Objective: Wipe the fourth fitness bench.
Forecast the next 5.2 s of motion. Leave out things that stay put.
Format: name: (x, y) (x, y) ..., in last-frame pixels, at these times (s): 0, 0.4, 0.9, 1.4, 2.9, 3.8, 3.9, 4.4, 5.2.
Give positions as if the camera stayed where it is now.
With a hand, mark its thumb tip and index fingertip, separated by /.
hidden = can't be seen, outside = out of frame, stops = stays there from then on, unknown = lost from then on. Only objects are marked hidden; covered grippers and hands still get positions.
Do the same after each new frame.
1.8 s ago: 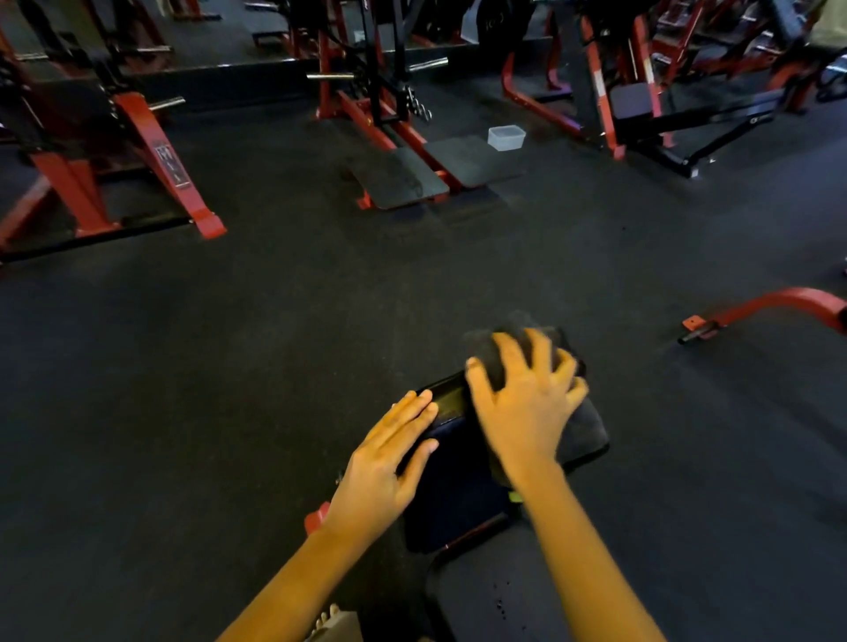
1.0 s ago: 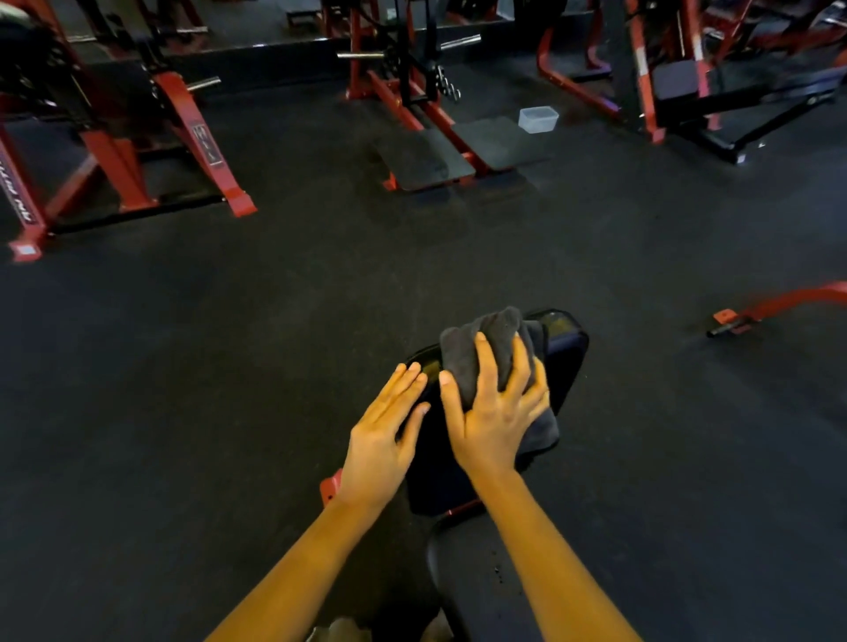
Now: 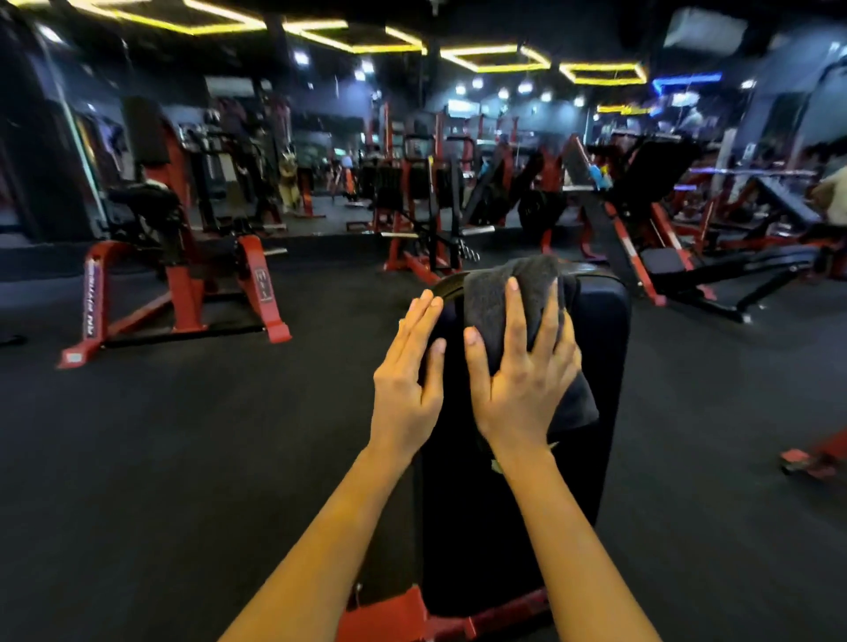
dark gray cleaning cloth: (527, 344) (521, 372) (514, 393) (580, 420) (593, 438) (514, 381) (502, 422) (490, 493) (573, 503)
left hand: (442, 340)/(434, 299) (429, 355)/(420, 313) (426, 364)/(413, 318) (482, 387)/(457, 331) (488, 385)/(457, 333) (457, 449)/(434, 398) (455, 458)/(432, 407) (431, 489)/(415, 438) (479, 517)/(477, 475)
right hand: (473, 322)/(512, 279) (456, 362)/(488, 306) (454, 400)/(463, 351) (526, 395)/(547, 346) (537, 433)/(547, 391) (454, 365)/(471, 302) (443, 420)/(451, 367) (435, 491)/(445, 446) (535, 463)/(568, 427)

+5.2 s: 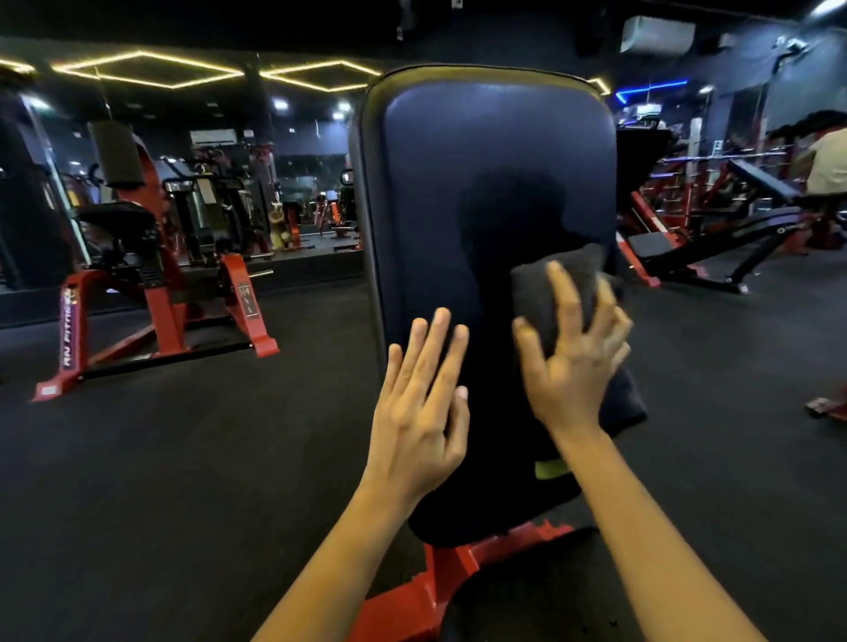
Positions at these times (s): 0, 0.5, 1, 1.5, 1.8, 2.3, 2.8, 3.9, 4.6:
dark gray cleaning cloth: (574, 351) (619, 326) (628, 331) (628, 328) (627, 337) (621, 202) (609, 168) (486, 474) (527, 404)
left hand: (458, 380)/(448, 319) (539, 347)/(517, 280) (541, 345)/(524, 277) (534, 348)/(518, 281) (544, 282)/(529, 208) (535, 179)/(515, 104) (489, 166)/(461, 87) (400, 467)/(386, 406) (404, 495)/(391, 424)
right hand: (522, 310)/(556, 260) (585, 276)/(617, 224) (619, 270)/(650, 228) (607, 277)/(650, 248) (618, 271)/(644, 237) (612, 103)/(629, 81) (590, 67)/(612, 55) (432, 489)/(437, 428) (478, 402)/(487, 352)

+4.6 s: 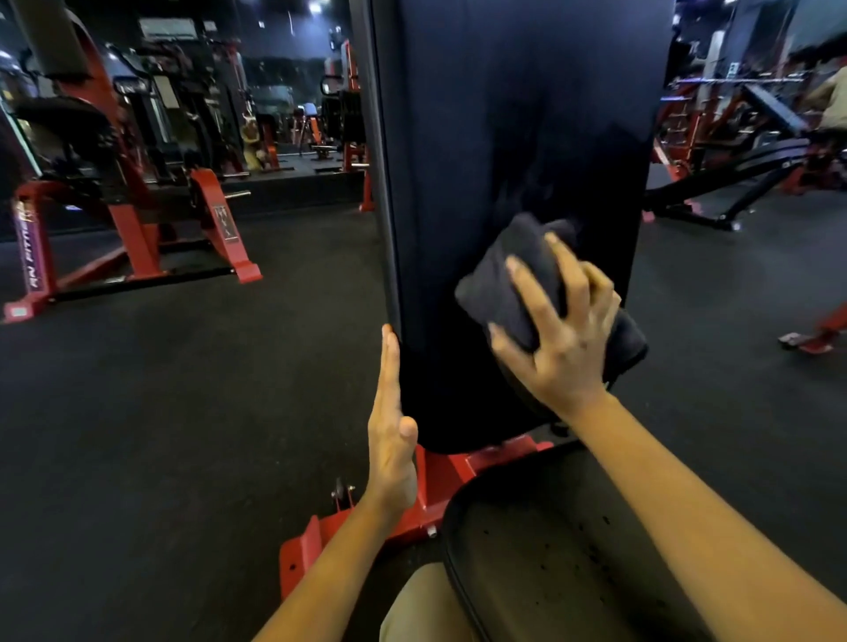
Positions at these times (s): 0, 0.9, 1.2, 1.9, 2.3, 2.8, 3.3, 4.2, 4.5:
dark gray cleaning cloth: (545, 311) (629, 331) (611, 352) (649, 301) (635, 327) (577, 331) (516, 314) (474, 391) (528, 372)
left hand: (414, 400)/(395, 333) (497, 362)/(487, 297) (509, 324)/(501, 262) (568, 292)/(568, 220) (567, 292)/(570, 221) (497, 305)/(510, 236) (438, 286)/(389, 232) (389, 375)/(380, 328) (399, 395)/(392, 348)
right hand: (490, 310)/(506, 253) (585, 316)/(617, 268) (560, 379)/(562, 329) (650, 236)/(665, 199) (592, 318)/(632, 265) (518, 326)/(556, 266) (457, 319)/(483, 249) (417, 374)/(470, 319) (504, 338)/(551, 293)

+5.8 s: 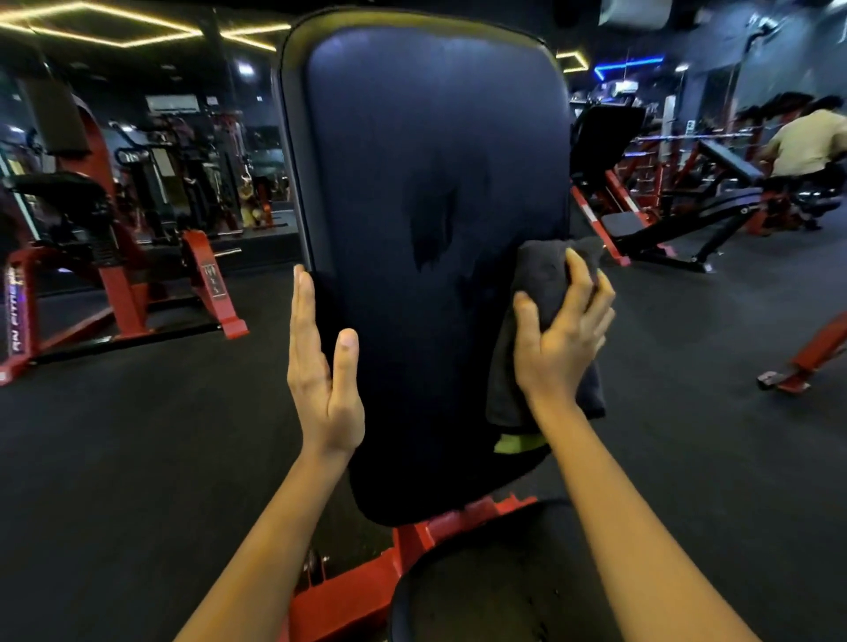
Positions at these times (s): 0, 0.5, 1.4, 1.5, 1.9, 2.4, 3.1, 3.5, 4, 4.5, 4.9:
dark gray cleaning cloth: (545, 338) (527, 282) (453, 178) (428, 153) (508, 113) (371, 89) (381, 403) (391, 462) (338, 183) (503, 54) (500, 32)
left hand: (345, 327)/(303, 281) (341, 293)/(298, 243) (319, 162)/(269, 101) (318, 159)/(272, 98) (321, 169)/(269, 101) (330, 287)/(283, 228) (346, 516)/(340, 465) (332, 545)/(330, 495) (288, 246)/(291, 205) outside/(358, 23) outside/(389, 16)
right hand: (523, 287)/(566, 250) (513, 214)/(556, 179) (384, 150)/(398, 71) (347, 118)/(358, 44) outside (196, 45)/(238, 19) (302, 410)/(317, 381) (325, 489)/(324, 448) (267, 225)/(265, 175) (437, 17)/(462, 18) outside/(460, 30)

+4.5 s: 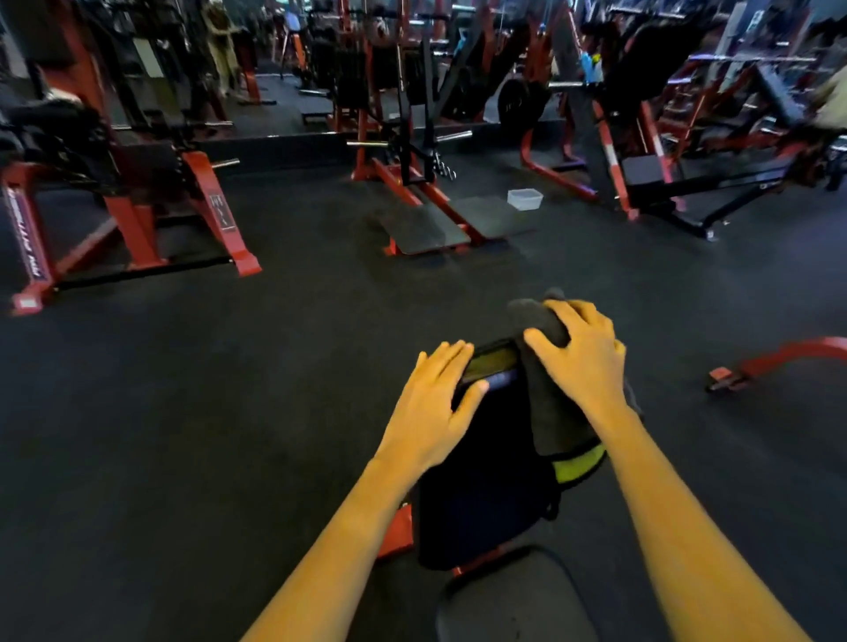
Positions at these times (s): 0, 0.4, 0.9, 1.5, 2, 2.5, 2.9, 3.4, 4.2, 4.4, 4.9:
dark gray cleaning cloth: (566, 384) (568, 372) (587, 375) (578, 486) (555, 519) (571, 573) outside outside outside outside outside
left hand: (481, 381)/(468, 339) (505, 370)/(491, 332) (564, 361)/(561, 319) (587, 435)/(583, 415) unknown
right hand: (524, 329)/(541, 303) (528, 321)/(537, 308) (582, 309)/(578, 309) (567, 441)/(565, 433) (543, 482)/(544, 476) (587, 527)/(580, 520) outside outside outside outside outside

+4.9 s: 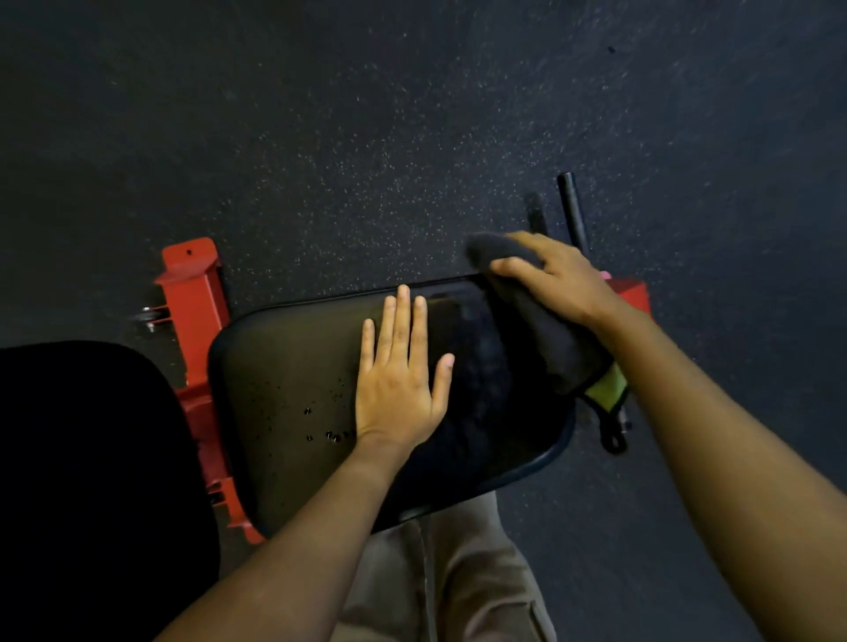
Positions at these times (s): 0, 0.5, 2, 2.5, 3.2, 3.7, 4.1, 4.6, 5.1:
dark gray cleaning cloth: (549, 324) (520, 313) (564, 402) (430, 531) (466, 429) (509, 440) (525, 453) (509, 461) (486, 424)
left hand: (444, 350)/(411, 299) (446, 349)/(411, 299) (451, 365)/(450, 326) (360, 466)/(348, 419) (350, 475)/(343, 425) (353, 476)/(345, 426) (353, 474)/(344, 425) (352, 474)/(345, 423) (357, 462)/(345, 420)
right hand: (489, 261)/(484, 236) (449, 265)/(450, 235) (540, 345)/(581, 302) (437, 505)/(494, 485) (391, 386)/(419, 330) (448, 394)/(473, 340) (471, 449)/(471, 390) (456, 475)/(446, 411) (438, 456)/(414, 397)

